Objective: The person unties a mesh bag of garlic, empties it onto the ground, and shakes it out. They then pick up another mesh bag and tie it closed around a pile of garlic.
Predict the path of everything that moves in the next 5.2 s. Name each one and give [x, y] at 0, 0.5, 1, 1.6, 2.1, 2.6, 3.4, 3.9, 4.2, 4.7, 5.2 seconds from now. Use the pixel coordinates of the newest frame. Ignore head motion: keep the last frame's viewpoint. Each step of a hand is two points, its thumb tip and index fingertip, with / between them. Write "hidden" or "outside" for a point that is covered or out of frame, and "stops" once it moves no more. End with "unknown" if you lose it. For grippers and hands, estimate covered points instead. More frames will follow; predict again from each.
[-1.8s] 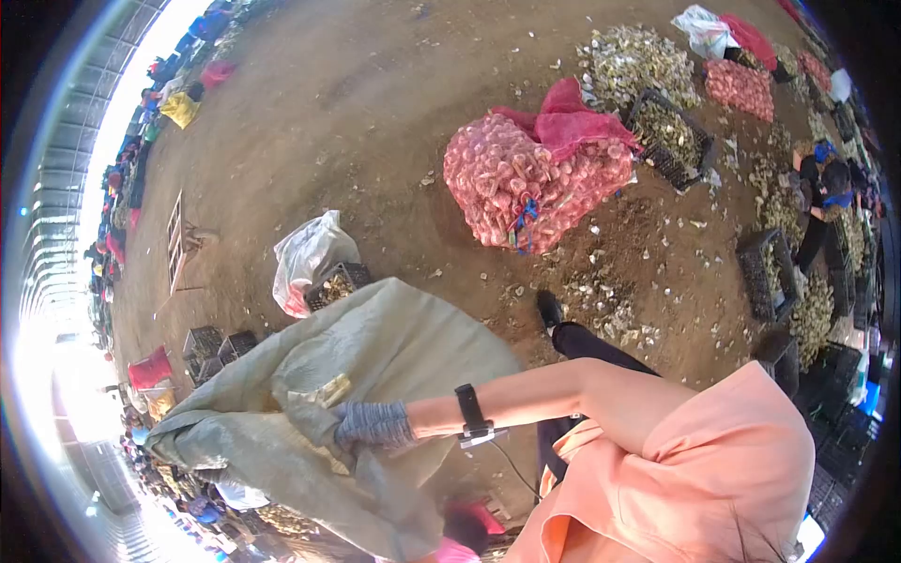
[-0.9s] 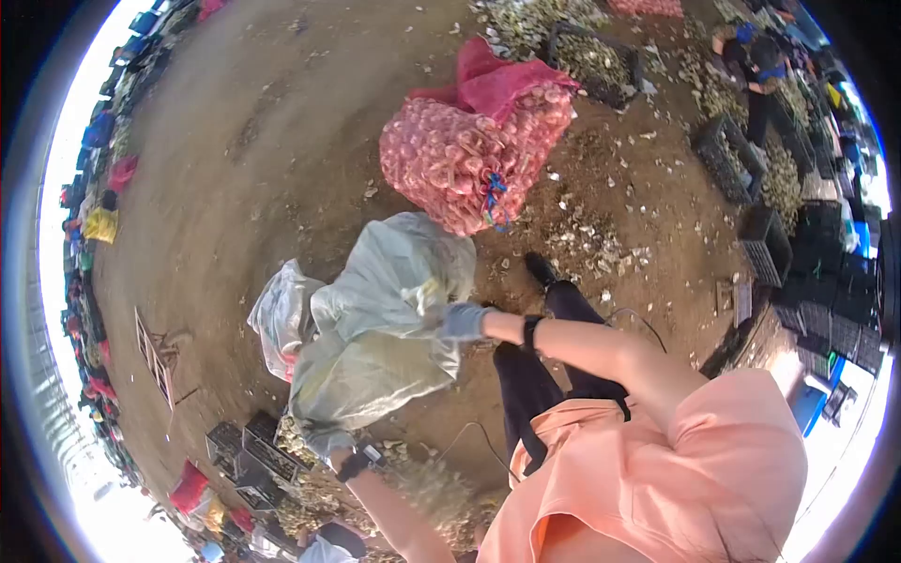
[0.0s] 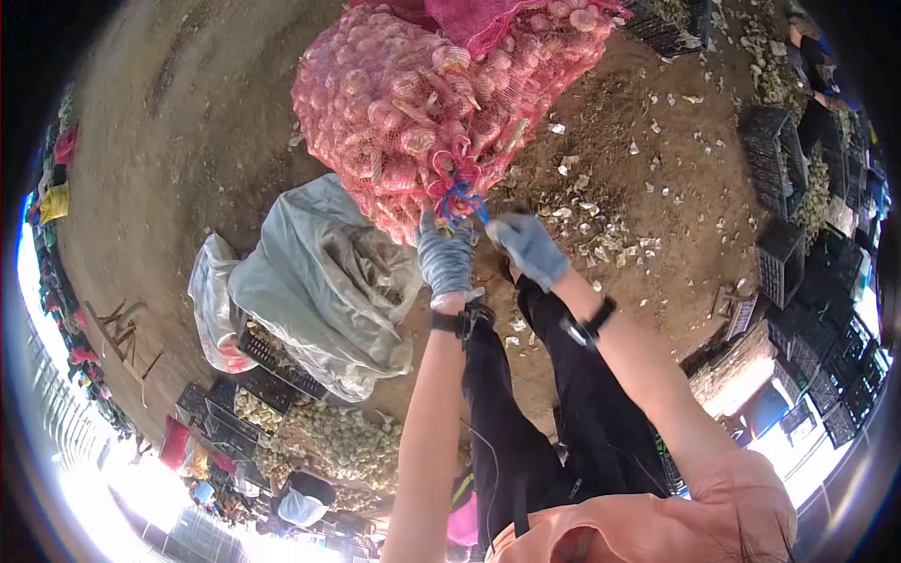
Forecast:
red mesh garlic bag: [387, 120] [387, 120] [387, 120] [389, 111] [386, 109] [381, 111] [376, 90] [387, 95] [394, 102] [486, 184] [449, 224]
blue tie string: [462, 201] [489, 219] [467, 217] [484, 201] [440, 211] [476, 249] [408, 174] [479, 166] [504, 180] hidden hidden
left hand: [467, 223]/[431, 210] [472, 251]/[478, 247] [491, 269]/[473, 243] [465, 217]/[445, 183] [391, 284]/[389, 263] [440, 212]/[454, 197] [389, 173]/[369, 142] [314, 184]/[322, 186] [360, 234]/[365, 242] [650, 326]/[652, 311] [309, 266]/[298, 257]
right hand: [489, 224]/[491, 239] [549, 267]/[546, 271] [472, 203]/[463, 193] [600, 270]/[598, 258] [486, 238]/[475, 222] [503, 277]/[490, 259] [434, 114]/[430, 114] [343, 100]/[349, 108] [396, 186]/[402, 181] [683, 305]/[664, 281] [604, 233]/[603, 228]

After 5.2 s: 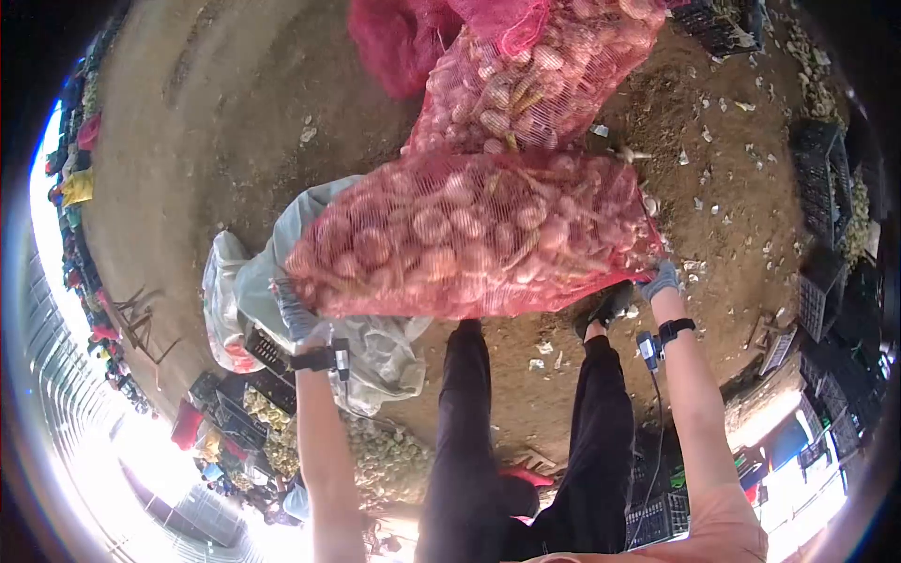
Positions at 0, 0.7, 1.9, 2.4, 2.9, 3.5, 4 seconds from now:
red mesh garlic bag: [472, 236] [414, 241] [463, 270] [697, 327] [716, 316] [643, 282] [634, 285]
left hand: [300, 285]/[291, 272] [314, 313]/[311, 294] [366, 344]/[344, 314] [637, 395]/[636, 382] [664, 376]/[681, 359] [590, 352]/[589, 336] [560, 355]/[549, 345]
right hand: [650, 258]/[648, 252] [298, 322]/[292, 299] [460, 412]/[470, 405] [787, 371]/[780, 374] [769, 328]/[779, 312] [700, 340]/[706, 317] [674, 348]/[685, 329]

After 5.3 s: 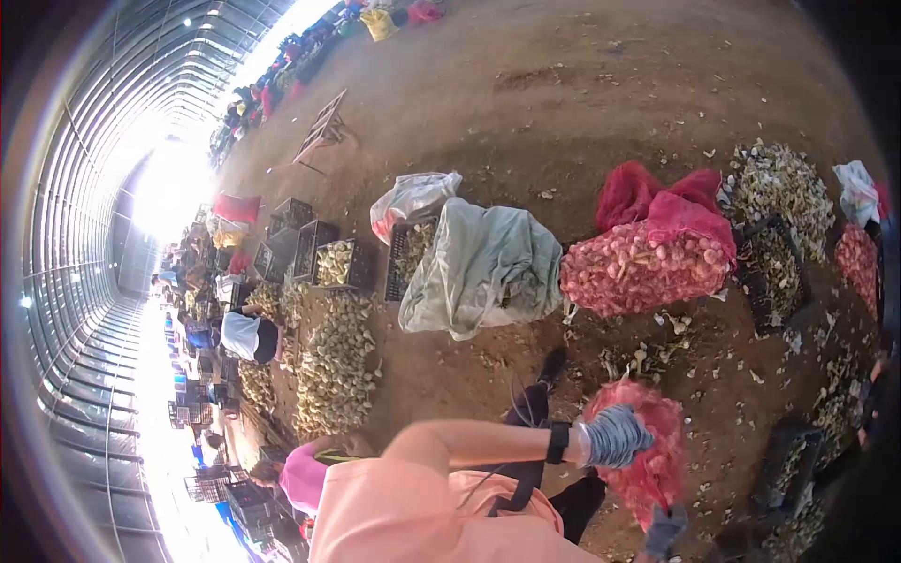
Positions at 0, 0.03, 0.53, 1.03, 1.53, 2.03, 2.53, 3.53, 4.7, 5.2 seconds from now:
red mesh garlic bag: [641, 443] [638, 439] [655, 429] [656, 435] [651, 439] [643, 430] [625, 442] [641, 478] [590, 473] [588, 469]
left hand: [624, 453]/[629, 445] [624, 453]/[628, 445] [628, 440]/[631, 430] [629, 422]/[630, 413] [598, 415]/[607, 403] [587, 394]/[593, 385] [568, 482]/[575, 472] [557, 512]/[553, 508] [569, 522]/[566, 518] [612, 531]/[606, 529]
right hand: [660, 500]/[666, 503] [658, 494]/[664, 498] [632, 482]/[654, 477] [623, 501]/[639, 497] [631, 512]/[636, 507] [661, 496]/[663, 491] [625, 532]/[620, 533] outside outside outside

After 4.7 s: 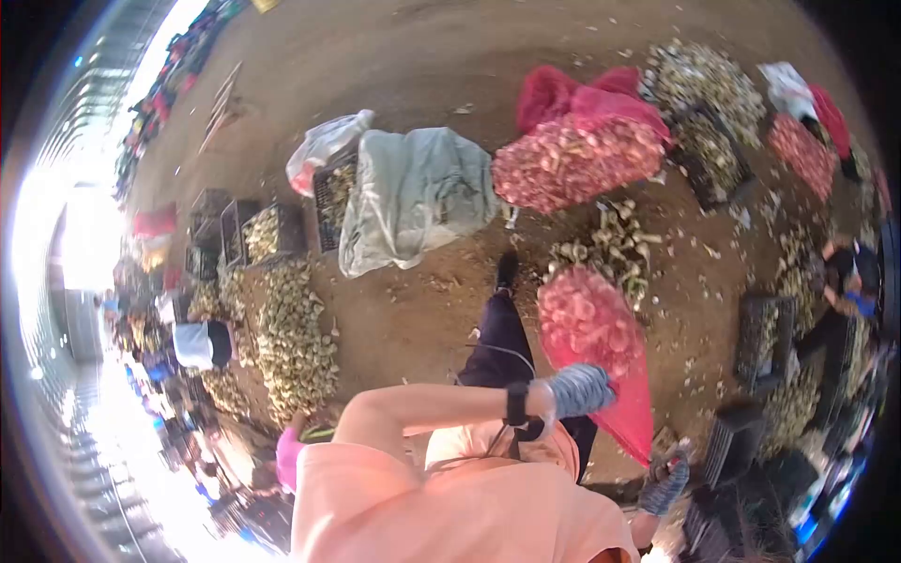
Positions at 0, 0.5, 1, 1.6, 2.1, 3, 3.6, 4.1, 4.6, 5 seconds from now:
red mesh garlic bag: [594, 345] [591, 342] [626, 305] [619, 295] [641, 305] [607, 357] [636, 387] [633, 406] [650, 409] [647, 409]
left hand: [594, 401]/[589, 398] [648, 392]/[640, 392] [613, 364]/[631, 340] [614, 371]/[615, 378] [639, 387]/[640, 395] [559, 370]/[549, 383] [636, 481]/[642, 488] [611, 409]/[601, 419] [654, 475]/[654, 469] [647, 465]/[648, 464]
right hand: [680, 459]/[670, 466] [718, 462]/[715, 462] [702, 403]/[688, 398] [648, 362]/[630, 368] [644, 358]/[637, 347] [602, 411]/[591, 412] [630, 464]/[626, 458] [658, 465]/[653, 461] [650, 451]/[644, 445] [649, 470]/[646, 465]

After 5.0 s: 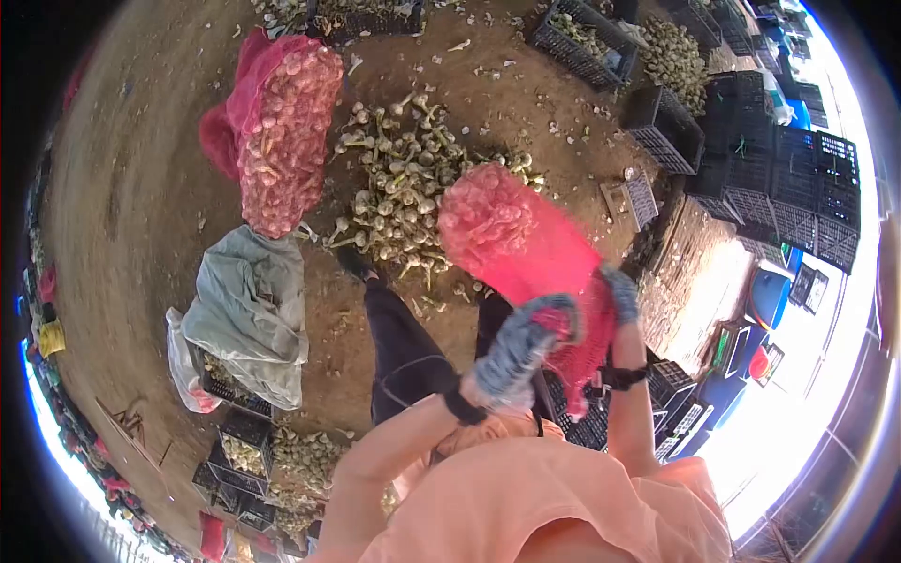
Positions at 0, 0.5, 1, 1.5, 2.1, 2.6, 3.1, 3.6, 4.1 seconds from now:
red mesh garlic bag: [521, 253] [543, 262] [530, 247] [534, 247] [467, 294] [537, 386] [429, 360] [214, 285] [213, 308]
left hand: [556, 340]/[566, 323] [522, 315]/[520, 320] [547, 328]/[560, 333] [513, 359]/[527, 365] [334, 454]/[361, 448] [409, 487]/[424, 479] [331, 442]/[350, 423] [136, 347]/[132, 335] [163, 338]/[162, 335]
right hand: [608, 270]/[602, 268] [641, 260]/[633, 259] [633, 240]/[618, 243] [661, 221]/[645, 223] [682, 275]/[661, 262] [705, 449]/[693, 408] [379, 466]/[373, 439] [292, 372]/[304, 360] [393, 382]/[397, 370]

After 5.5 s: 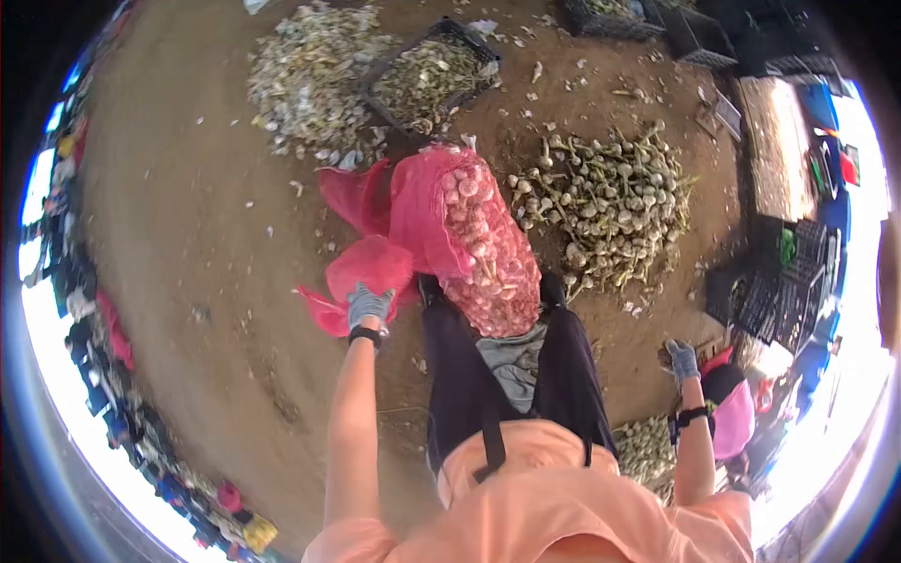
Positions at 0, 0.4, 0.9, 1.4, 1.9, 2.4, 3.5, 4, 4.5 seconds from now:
red mesh garlic bag: [363, 279] [405, 294] stops
red mesh garlic bag: [481, 246] [481, 246] [481, 246] [481, 246] [481, 246] [479, 256] [448, 253] [454, 248] [463, 257]
empty red mesh bag: [422, 211] [423, 194] [358, 250] [384, 254] [421, 273] stops
left hand: [395, 293]/[361, 283] [444, 246]/[458, 228] [338, 285]/[335, 284] [368, 321]/[366, 301] [420, 318]/[420, 309] [518, 335]/[538, 328] [484, 325]/[488, 323] [492, 326]/[495, 321] [506, 345]/[506, 345]
right hand: [664, 340]/[661, 342] [524, 344]/[524, 343] [503, 335]/[505, 334] [504, 358]/[504, 358] [488, 382]/[495, 379] [550, 474]/[553, 474] [496, 341]/[496, 340] [485, 344]/[481, 343] [497, 360]/[492, 358]

